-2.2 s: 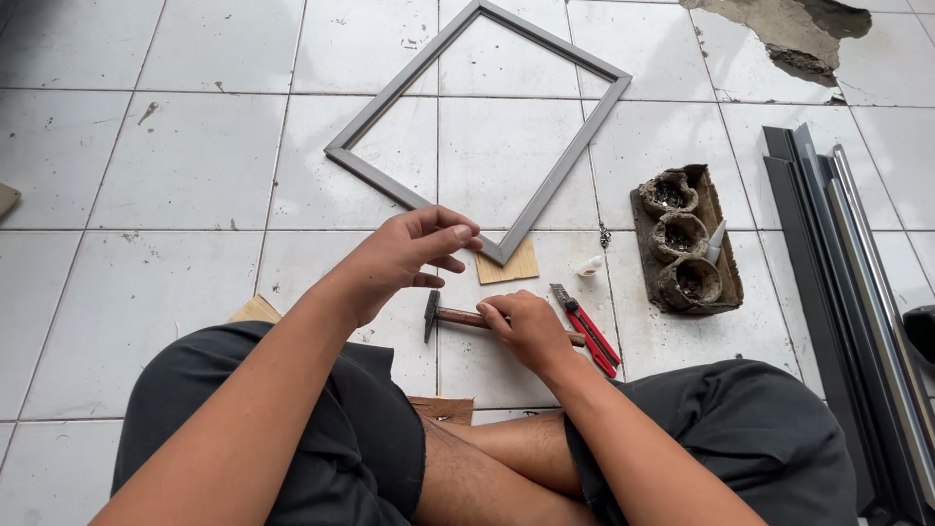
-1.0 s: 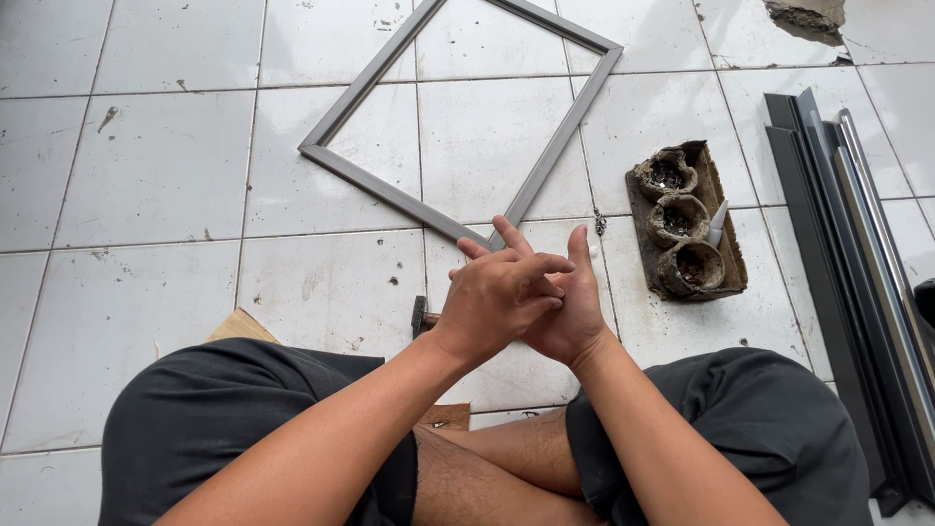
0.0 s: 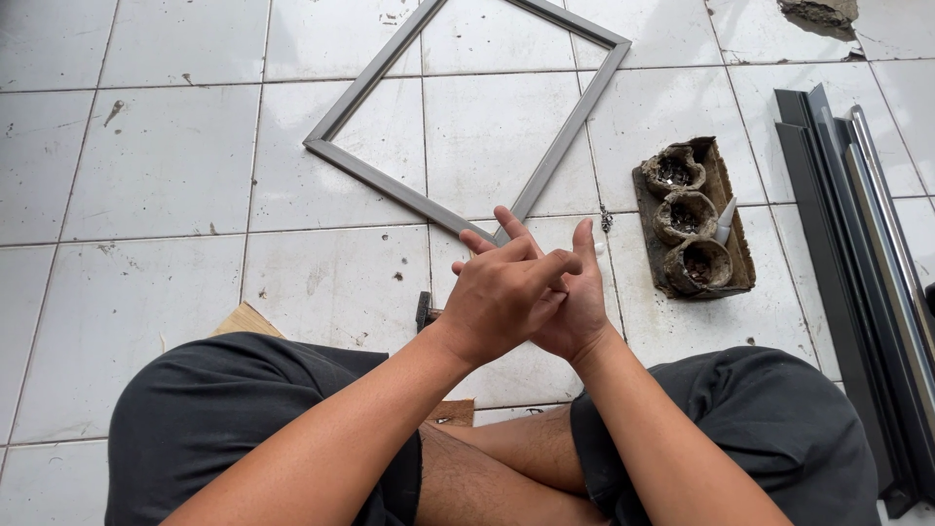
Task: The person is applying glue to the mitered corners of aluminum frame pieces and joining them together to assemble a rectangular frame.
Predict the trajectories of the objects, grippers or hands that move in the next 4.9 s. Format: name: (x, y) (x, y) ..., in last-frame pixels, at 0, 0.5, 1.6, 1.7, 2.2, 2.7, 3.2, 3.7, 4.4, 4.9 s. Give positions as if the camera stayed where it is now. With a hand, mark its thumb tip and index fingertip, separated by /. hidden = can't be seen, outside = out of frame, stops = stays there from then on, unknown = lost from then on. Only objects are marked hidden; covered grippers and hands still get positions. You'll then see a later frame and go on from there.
gray rectangular frame: (467, 108) (467, 108) (439, 106) (445, 106) (570, 95) (547, 74) (432, 118) (473, 61) (504, 35) (470, 128)
left hand: (553, 285)/(570, 269) (461, 202)/(478, 188) (418, 185)/(428, 195) (396, 179)/(416, 191) (378, 153)/(416, 168) (412, 189)/(429, 180) (465, 183)/(477, 185) (386, 136)/(419, 155) (515, 235)/(499, 200) (317, 153)/(356, 166)
right hand: (598, 213)/(499, 205) (544, 226)/(518, 228) (458, 233)/(469, 203) (507, 221)/(509, 208) (737, 178)/(703, 183) (762, 180)/(727, 186) (522, 221)/(496, 225) (672, 169)/(584, 158) (618, 199)/(597, 184) (528, 276)/(519, 209)

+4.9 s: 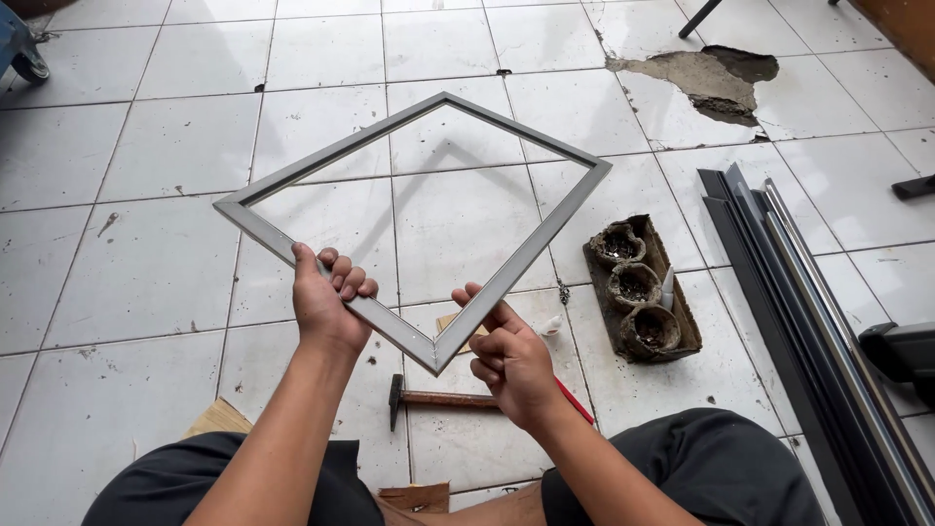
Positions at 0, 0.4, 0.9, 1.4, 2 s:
gray rectangular frame: (421, 219) (454, 202) (466, 119) (415, 193) (408, 151)
left hand: (286, 248)/(322, 258) (269, 194)/(305, 205) (443, 293)/(441, 289) (331, 286)/(359, 282) (279, 213)/(328, 233)
right hand: (479, 346)/(469, 286) (637, 249)/(613, 241) (609, 251)/(593, 237) (435, 353)/(433, 299) (567, 269)/(554, 267)

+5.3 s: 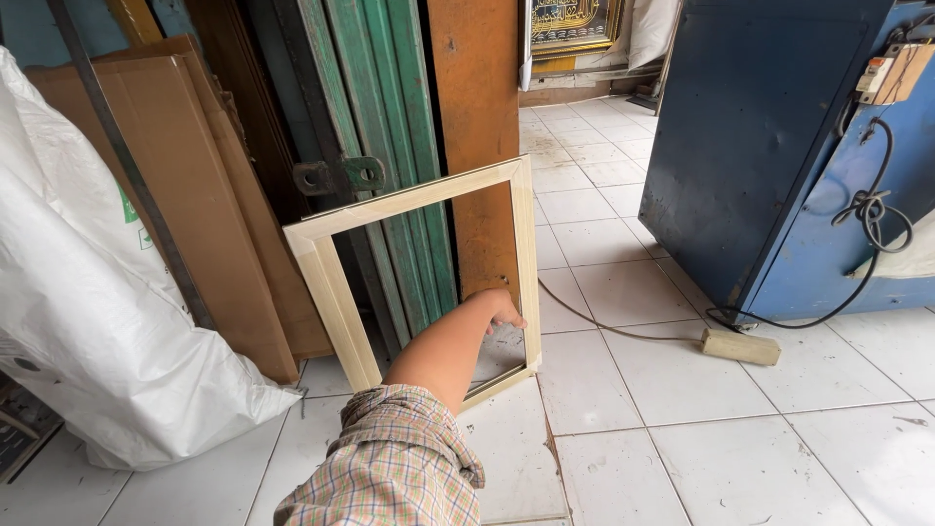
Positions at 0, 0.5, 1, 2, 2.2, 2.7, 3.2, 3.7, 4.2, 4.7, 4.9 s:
left hand: (523, 327)/(504, 312) (578, 333)/(561, 342) outside outside outside outside outside unknown

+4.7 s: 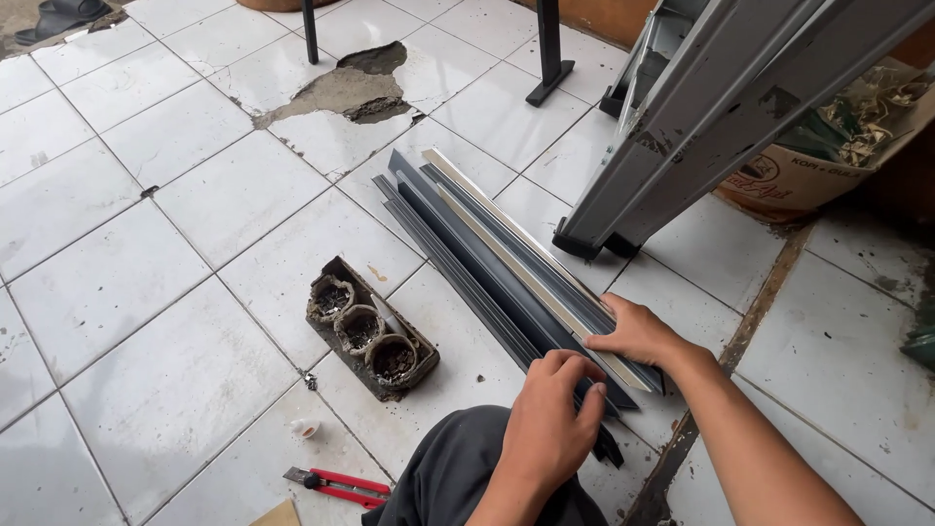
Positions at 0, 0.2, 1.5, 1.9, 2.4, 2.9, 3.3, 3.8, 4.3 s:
mitered gray and beige frame strip: hidden hidden hidden (467, 280) (266, 434) (139, 510) (167, 513) outside outside
mitered gray and beige frame strip: (529, 251) (530, 250) (525, 241) (485, 209) (207, 328) (223, 247) (365, 215) (139, 396) (38, 493)
left hand: (598, 395)/(600, 388) (599, 396)/(602, 389) (595, 394)/(595, 385) (510, 377)/(493, 350) (185, 483)/(210, 464) outside outside outside outside
right hand: (588, 342)/(599, 313) (586, 321)/(616, 325) (585, 332)/(594, 312) (519, 355)/(518, 347) outside (153, 456)/(178, 445) (226, 420)/(244, 401) outside outside

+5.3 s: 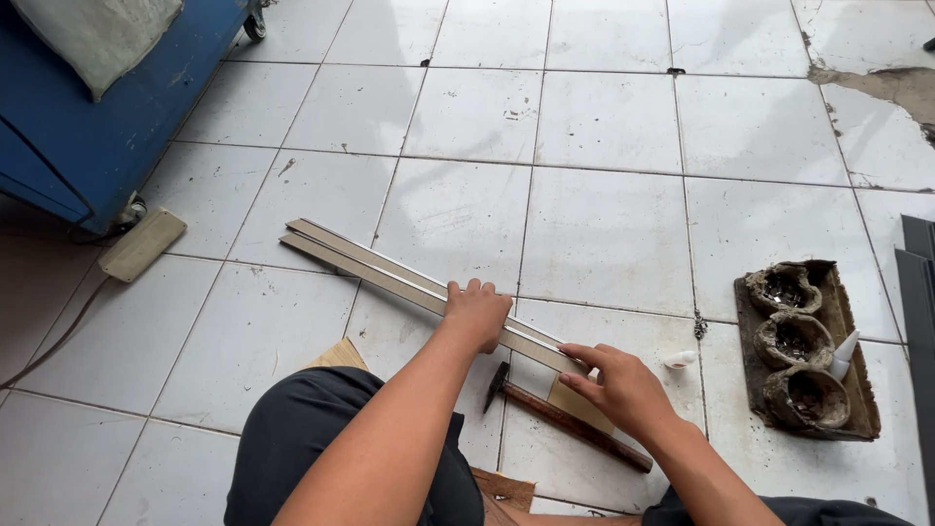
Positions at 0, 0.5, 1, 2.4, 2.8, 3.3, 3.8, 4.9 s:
mitered gray and beige frame strip: (431, 289) (431, 289) (431, 289) (431, 289) (426, 286) (421, 279) (421, 276) (417, 270)
mitered gray and beige frame strip: outside outside outside (462, 279) (496, 262) (604, 232) (604, 226) (626, 221)
left hand: (479, 328)/(495, 314) (556, 340)/(571, 339) (568, 345)/(571, 350) (516, 392)/(505, 385) (541, 334)/(540, 319) (558, 340)/(555, 323) (555, 330)/(556, 317) (569, 333)/(571, 315)
right hand: (561, 380)/(561, 352) (754, 333)/(745, 329) outside (541, 335)/(549, 318) (561, 324)/(570, 309) (602, 327)/(610, 329) (599, 315)/(596, 344) (594, 308)/(591, 340)

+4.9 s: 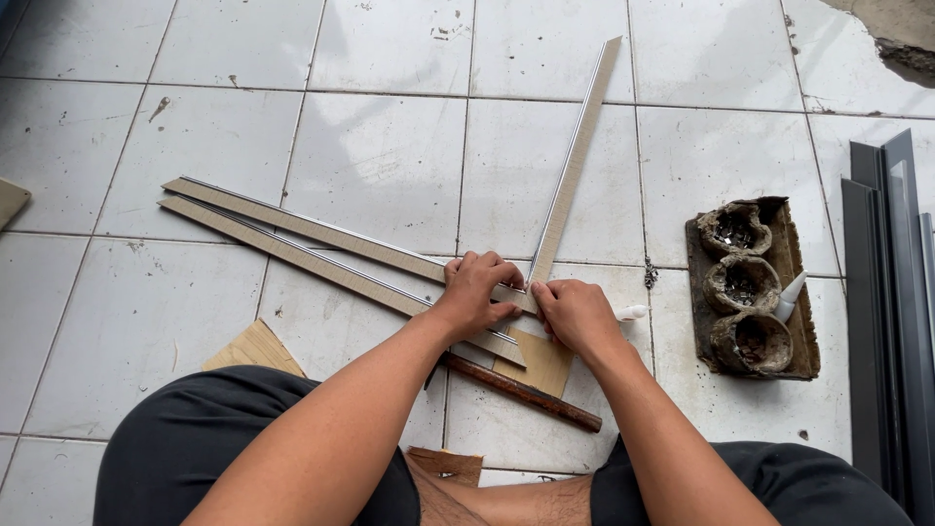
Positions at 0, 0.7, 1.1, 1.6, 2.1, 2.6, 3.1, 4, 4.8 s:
small white glue bottle: (630, 313) (630, 313) (630, 313) (630, 313) (612, 303) (565, 338) (562, 337) (563, 336) (632, 304)
left hand: (517, 309)/(518, 289) (513, 304)/(538, 281) (520, 309)/(539, 300) stops
right hand: (542, 284)/(541, 319) (542, 298)/(544, 320) (580, 317)/(580, 324) (682, 356)/(686, 333) (601, 315)/(599, 313) (566, 357)/(572, 354) (563, 356)/(567, 353) (563, 354)/(567, 353) (628, 329)/(631, 296)

